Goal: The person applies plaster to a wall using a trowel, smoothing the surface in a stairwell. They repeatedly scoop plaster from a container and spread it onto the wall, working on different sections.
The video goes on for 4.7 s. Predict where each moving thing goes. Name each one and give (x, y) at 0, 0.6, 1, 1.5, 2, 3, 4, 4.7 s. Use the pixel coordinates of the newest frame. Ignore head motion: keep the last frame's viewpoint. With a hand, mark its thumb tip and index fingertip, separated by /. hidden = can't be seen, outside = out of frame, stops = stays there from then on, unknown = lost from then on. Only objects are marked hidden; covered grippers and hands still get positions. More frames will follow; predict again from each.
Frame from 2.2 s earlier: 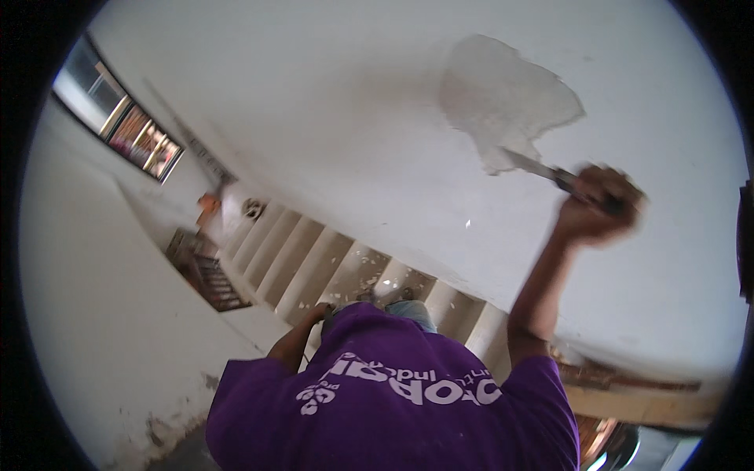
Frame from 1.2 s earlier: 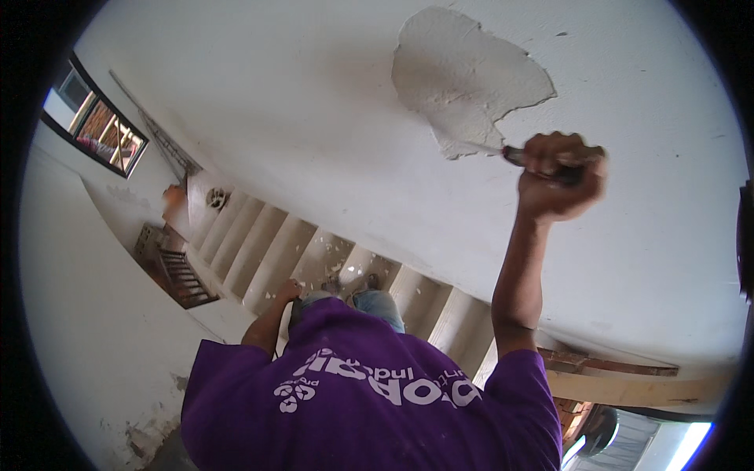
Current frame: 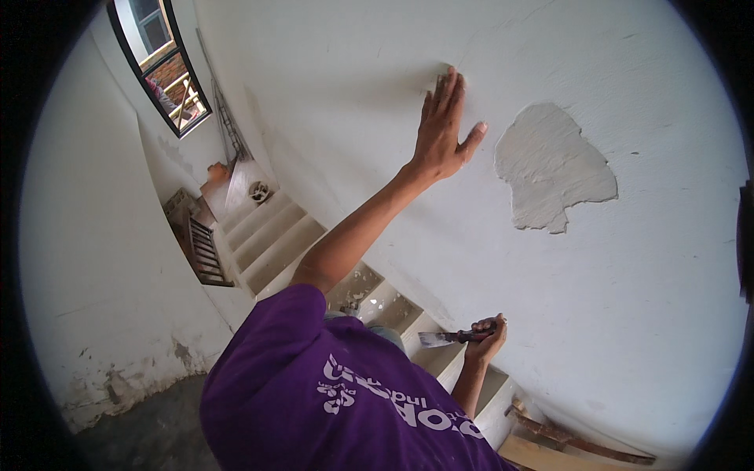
metal putty knife with red and black handle: (459, 337) (429, 313) (445, 306) (460, 323) (436, 306) (399, 216) (362, 230) (397, 206)
left hand: (485, 127)/(459, 80) (549, 97)/(532, 30) (526, 83)/(511, 28) (492, 55)/(503, 17) (451, 117)/(460, 89) (261, 267)/(257, 269) (269, 247)/(264, 253) (263, 248)/(259, 253)
right hand: (503, 315)/(495, 323) (473, 288)/(466, 287) (484, 304)/(467, 308) (471, 343)/(459, 327) (436, 317)/(429, 306) (400, 232)/(407, 218) (358, 231)/(353, 234) (396, 212)/(404, 218)

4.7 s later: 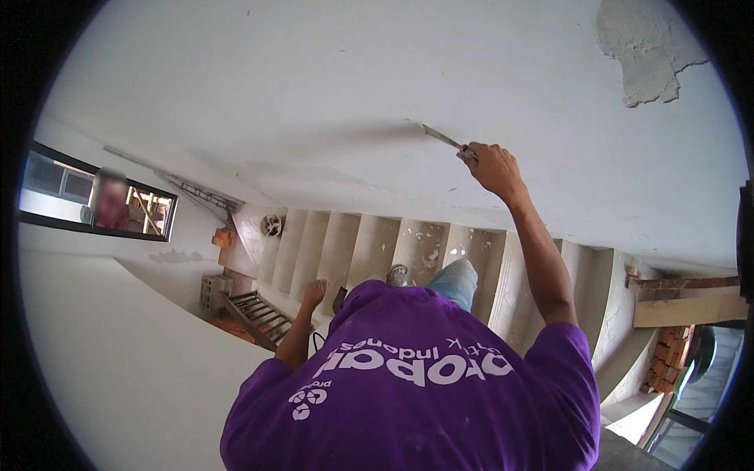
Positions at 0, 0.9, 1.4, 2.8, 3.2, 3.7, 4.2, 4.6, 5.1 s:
metal putty knife with red and black handle: (459, 147) (441, 159) (464, 161) outside outside outside outside (519, 125) (491, 66)
left hand: (324, 278)/(323, 286) (328, 267)/(331, 272) (349, 228)/(349, 222) (426, 60)/(438, 20) (434, 73)/(443, 64) (449, 75)/(454, 74) (478, 87)/(485, 100) (378, 164)/(391, 173) (397, 204)/(408, 212)
right hand: (464, 154)/(474, 156) (448, 166)/(457, 167) (474, 166)/(473, 176) unknown

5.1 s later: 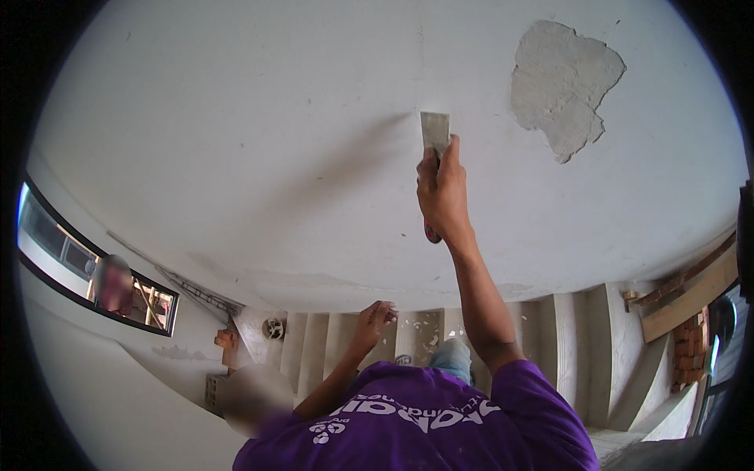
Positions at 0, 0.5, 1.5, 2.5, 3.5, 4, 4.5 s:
metal putty knife with red and black handle: (435, 174) (428, 164) (422, 145) (421, 164) (432, 173) (423, 163) (427, 139)
left hand: (383, 303)/(394, 308) (385, 302)/(394, 307) (409, 178)/(413, 179) (420, 196)/(416, 192) (406, 206)/(402, 202) (416, 162)/(424, 162) (421, 141)/(426, 142)
right hand: (427, 154)/(436, 146) (421, 153)/(432, 140) (417, 120)/(421, 118) (416, 143)/(420, 143) (423, 194)/(419, 180) (428, 169)/(411, 164) (433, 154)/(414, 148)

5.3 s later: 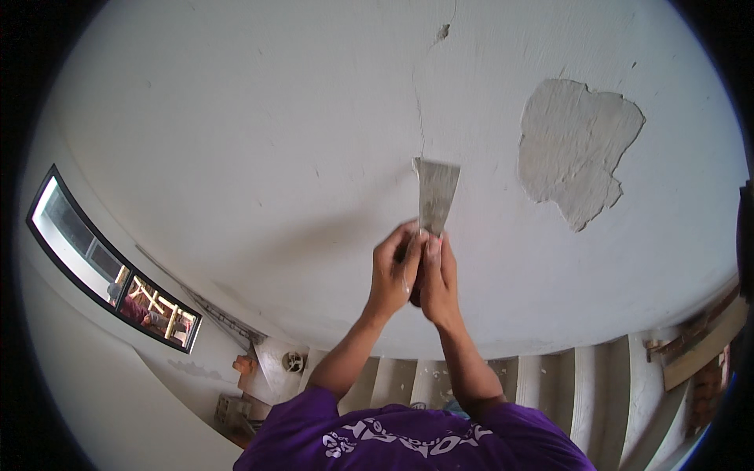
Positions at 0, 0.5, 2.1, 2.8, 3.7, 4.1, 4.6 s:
metal putty knife with red and black handle: (430, 232) (423, 233) (427, 188) (413, 234) (408, 206) (407, 203) (435, 240)
left hand: (421, 233)/(427, 227) (416, 233)/(424, 232) (421, 185)/(431, 191) (413, 235)/(420, 228) (409, 192)/(420, 206) (411, 190)/(417, 206) (422, 213)/(436, 215)
right hand: (434, 244)/(416, 234) (427, 239)/(410, 230) (432, 195)/(414, 191) (425, 253)/(408, 251) (414, 222)/(402, 211) (413, 220)/(402, 206) (445, 251)/(422, 247)

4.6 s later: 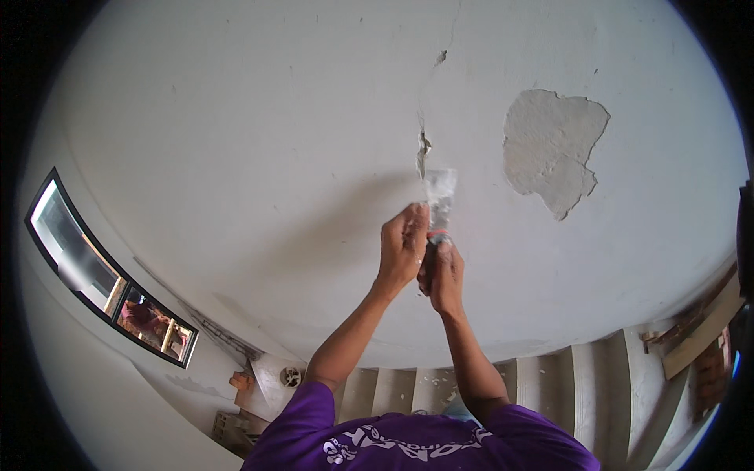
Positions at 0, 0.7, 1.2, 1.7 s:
metal putty knife with red and black handle: (437, 231) (510, 323) (529, 301) (519, 280)
left hand: (426, 205)/(438, 208) (446, 190)/(433, 169) (441, 194)/(432, 172) (442, 208)/(435, 184)
right hand: (446, 240)/(425, 240) (523, 336)/(534, 320) (538, 273)/(534, 269) (528, 248)/(523, 250)

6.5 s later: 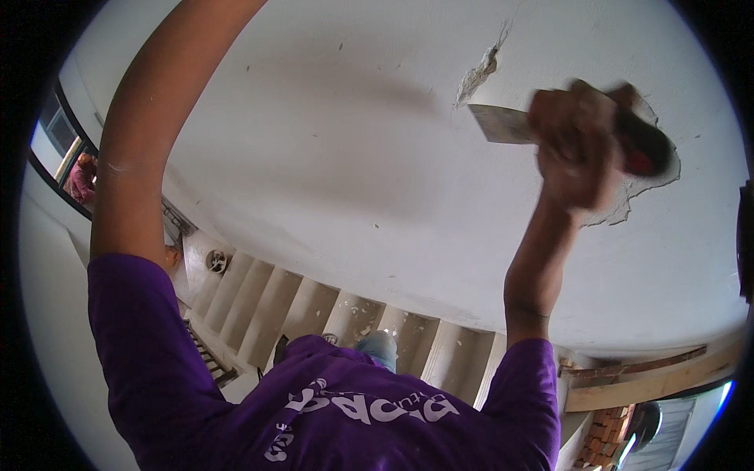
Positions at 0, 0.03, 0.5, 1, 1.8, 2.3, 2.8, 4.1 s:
metal putty knife with red and black handle: (560, 132) (579, 145) (549, 125) (487, 225) (527, 237) (553, 170) (560, 123) (495, 79)
right hand: (620, 136)/(599, 136) (631, 145)/(611, 145) (587, 102)/(554, 100) (490, 215)/(492, 207) (565, 211)/(557, 215) (592, 125)/(576, 156) (588, 65)/(575, 113) outside/(520, 7)

